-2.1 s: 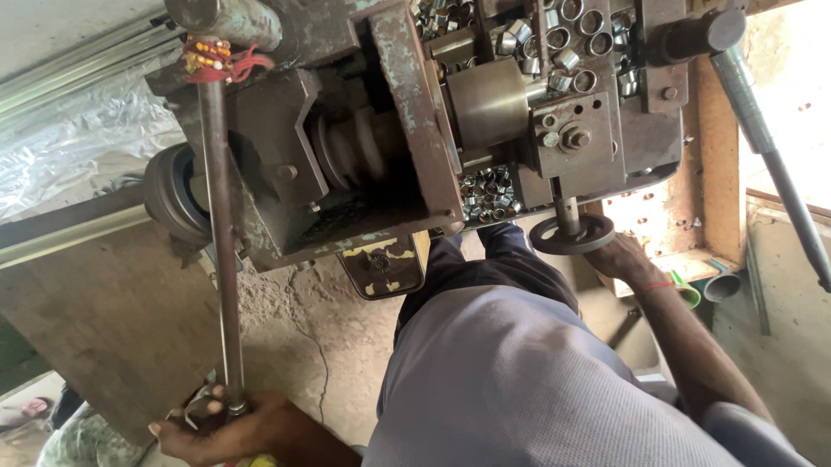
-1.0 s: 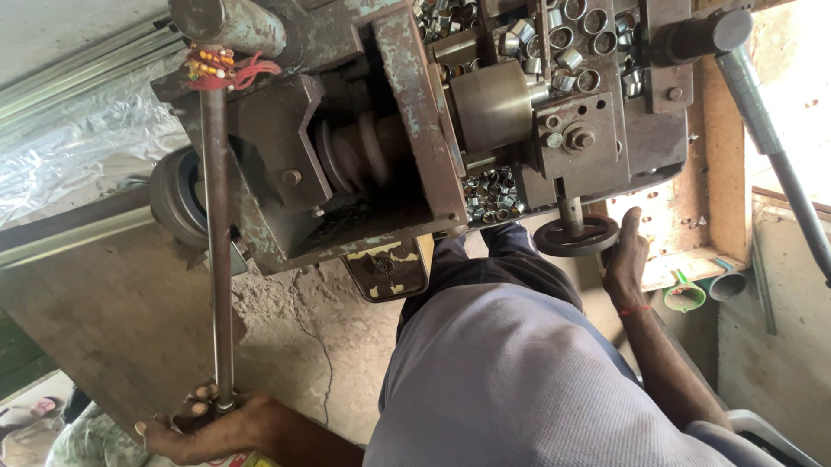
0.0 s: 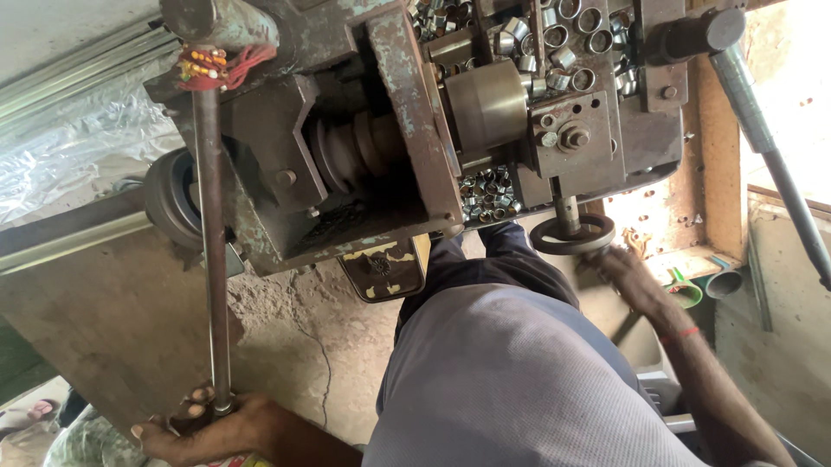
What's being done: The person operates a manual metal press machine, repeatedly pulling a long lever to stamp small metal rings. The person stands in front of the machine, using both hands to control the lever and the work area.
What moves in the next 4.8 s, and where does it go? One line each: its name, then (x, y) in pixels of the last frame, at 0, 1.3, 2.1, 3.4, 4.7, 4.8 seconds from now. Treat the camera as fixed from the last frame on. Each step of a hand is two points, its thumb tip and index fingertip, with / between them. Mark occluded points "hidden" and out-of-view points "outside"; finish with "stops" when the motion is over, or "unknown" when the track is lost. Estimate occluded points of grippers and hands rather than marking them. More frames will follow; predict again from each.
left hand: (140, 436)/(151, 409) (136, 434)/(160, 419) (135, 434)/(152, 413) (173, 420)/(142, 427) (126, 444)/(144, 420) (173, 452)/(145, 451)
right hand: (591, 254)/(576, 253) (639, 209)/(588, 222) (552, 243)/(548, 252) (546, 254)/(544, 257) (574, 230)/(570, 230) (590, 248)/(579, 247)

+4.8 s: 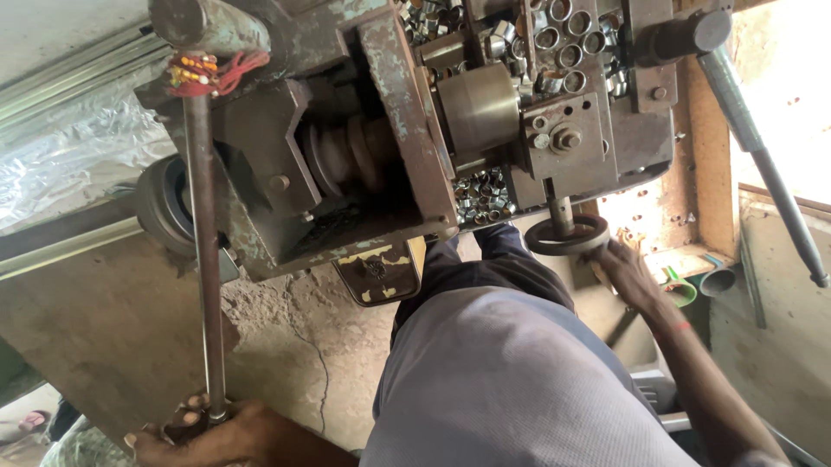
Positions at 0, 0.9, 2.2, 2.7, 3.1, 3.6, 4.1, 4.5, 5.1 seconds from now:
left hand: (173, 452)/(146, 450) (149, 425)/(134, 406) (157, 430)/(126, 422) (200, 415)/(164, 428) (171, 408)/(137, 424) (177, 431)/(137, 437) (140, 449)/(154, 421) (173, 433)/(134, 421) (183, 425)/(141, 431)
right hand: (590, 249)/(579, 249) (549, 250)/(546, 250) (535, 249)/(541, 258) (539, 250)/(542, 251) (547, 264)/(545, 247) (586, 239)/(571, 250) (637, 208)/(584, 222) (629, 212)/(578, 225) (556, 266)/(551, 269)

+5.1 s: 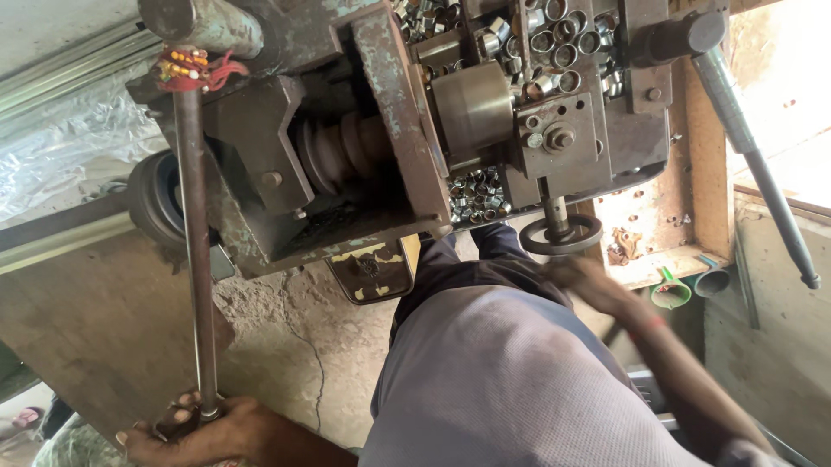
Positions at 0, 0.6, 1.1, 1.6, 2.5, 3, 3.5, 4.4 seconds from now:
left hand: (175, 429)/(132, 435) (169, 408)/(145, 409) (159, 423)/(144, 410) (170, 414)/(142, 415) (159, 418)/(121, 433) (166, 421)/(129, 436) (163, 434)/(142, 430) (139, 436)/(155, 421)
right hand: (554, 263)/(549, 267) (563, 262)/(557, 261) (613, 219)/(574, 231) (630, 204)/(577, 219) (553, 265)/(546, 270) (544, 258)/(540, 256) (588, 241)/(567, 246) (610, 226)/(585, 224)

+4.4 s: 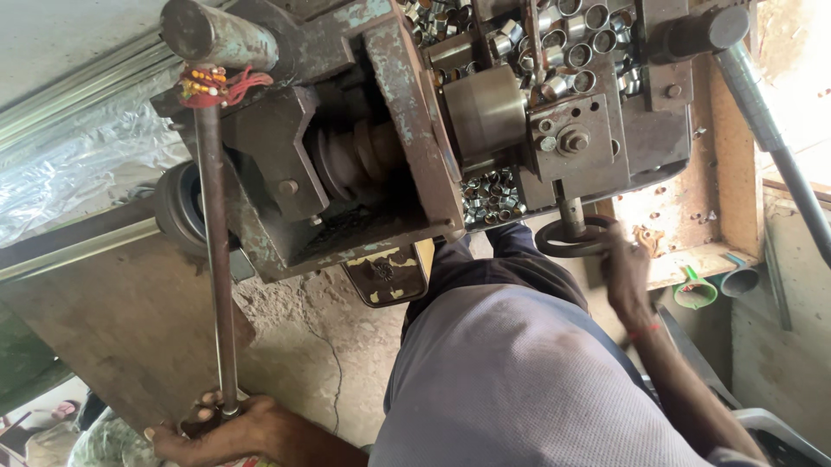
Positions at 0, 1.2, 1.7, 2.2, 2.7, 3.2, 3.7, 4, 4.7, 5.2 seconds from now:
left hand: (151, 431)/(167, 417) (147, 436)/(170, 416) (151, 431)/(175, 418) (152, 431)/(169, 418) (145, 431)/(164, 419) (194, 418)/(177, 418) (144, 434)/(162, 418) stops
right hand: (616, 226)/(591, 225) (586, 252)/(582, 236) (636, 216)/(594, 223) (644, 204)/(589, 220) (574, 235)/(568, 232) (574, 241)/(569, 231) (564, 243)/(559, 240) (625, 216)/(586, 230) (633, 206)/(586, 225) (597, 242)/(586, 234)

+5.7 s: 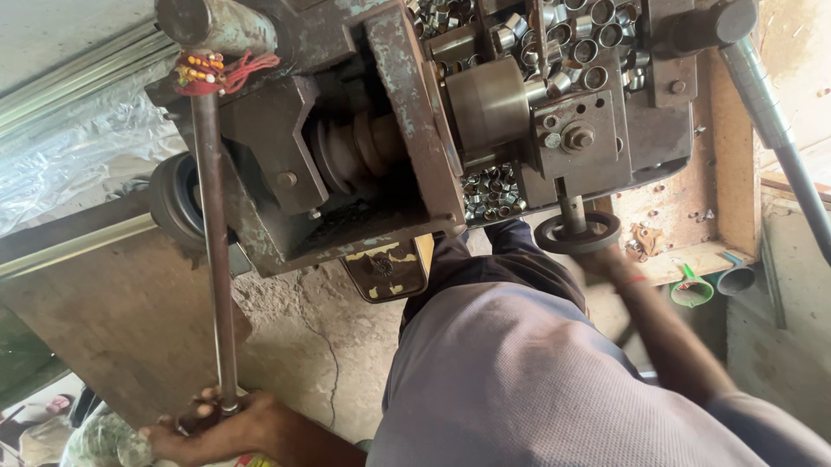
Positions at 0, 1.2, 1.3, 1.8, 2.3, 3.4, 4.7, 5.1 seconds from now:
left hand: (175, 410)/(157, 421) (143, 431)/(162, 416) stops
right hand: (562, 246)/(551, 232) (644, 203)/(589, 217) (641, 205)/(588, 217) (586, 236)/(584, 229) (567, 246)/(556, 234) (642, 206)/(590, 219) (550, 250)/(545, 243) (557, 245)/(556, 239)

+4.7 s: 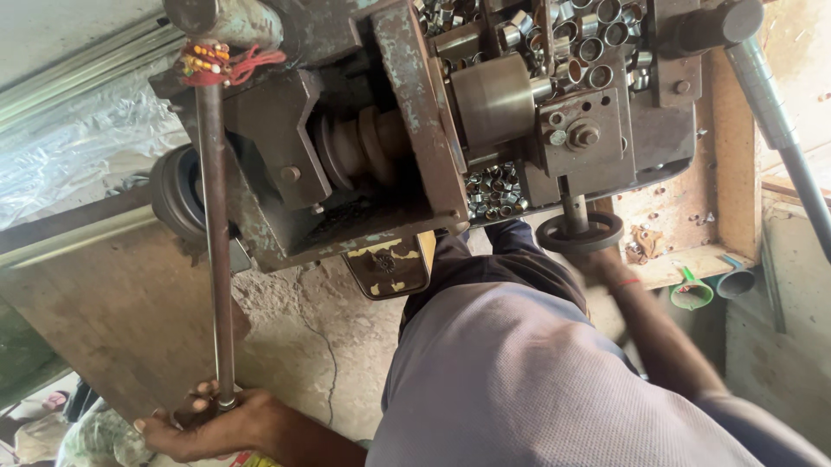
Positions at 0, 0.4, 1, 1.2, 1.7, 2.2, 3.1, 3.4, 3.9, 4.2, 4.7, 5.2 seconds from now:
long steel lever with red thread and beads: (219, 236) (214, 238) (219, 234) (217, 235) (212, 233) (218, 237) (217, 237) (216, 235) (228, 232) (236, 225) (223, 235) (225, 235)
left hand: (139, 426)/(160, 411) (138, 426)/(154, 409) (146, 421)/(153, 408) (146, 425)/(155, 412) (143, 424)/(158, 413) (200, 406)/(174, 409) (140, 424)/(161, 412) (145, 422)/(155, 406) (145, 415)/(163, 404) (143, 405)/(165, 395) (166, 422)/(161, 414) (147, 422)/(162, 409)
right hand: (550, 249)/(546, 242) (559, 244)/(557, 238) (648, 206)/(595, 218) (645, 202)/(591, 215) (572, 231)/(569, 233) (575, 238)/(570, 226) (645, 205)/(595, 214) (647, 203)/(593, 215) (586, 248)/(570, 259) (603, 253)/(600, 247) (561, 237)/(560, 231) (558, 246)/(550, 242)

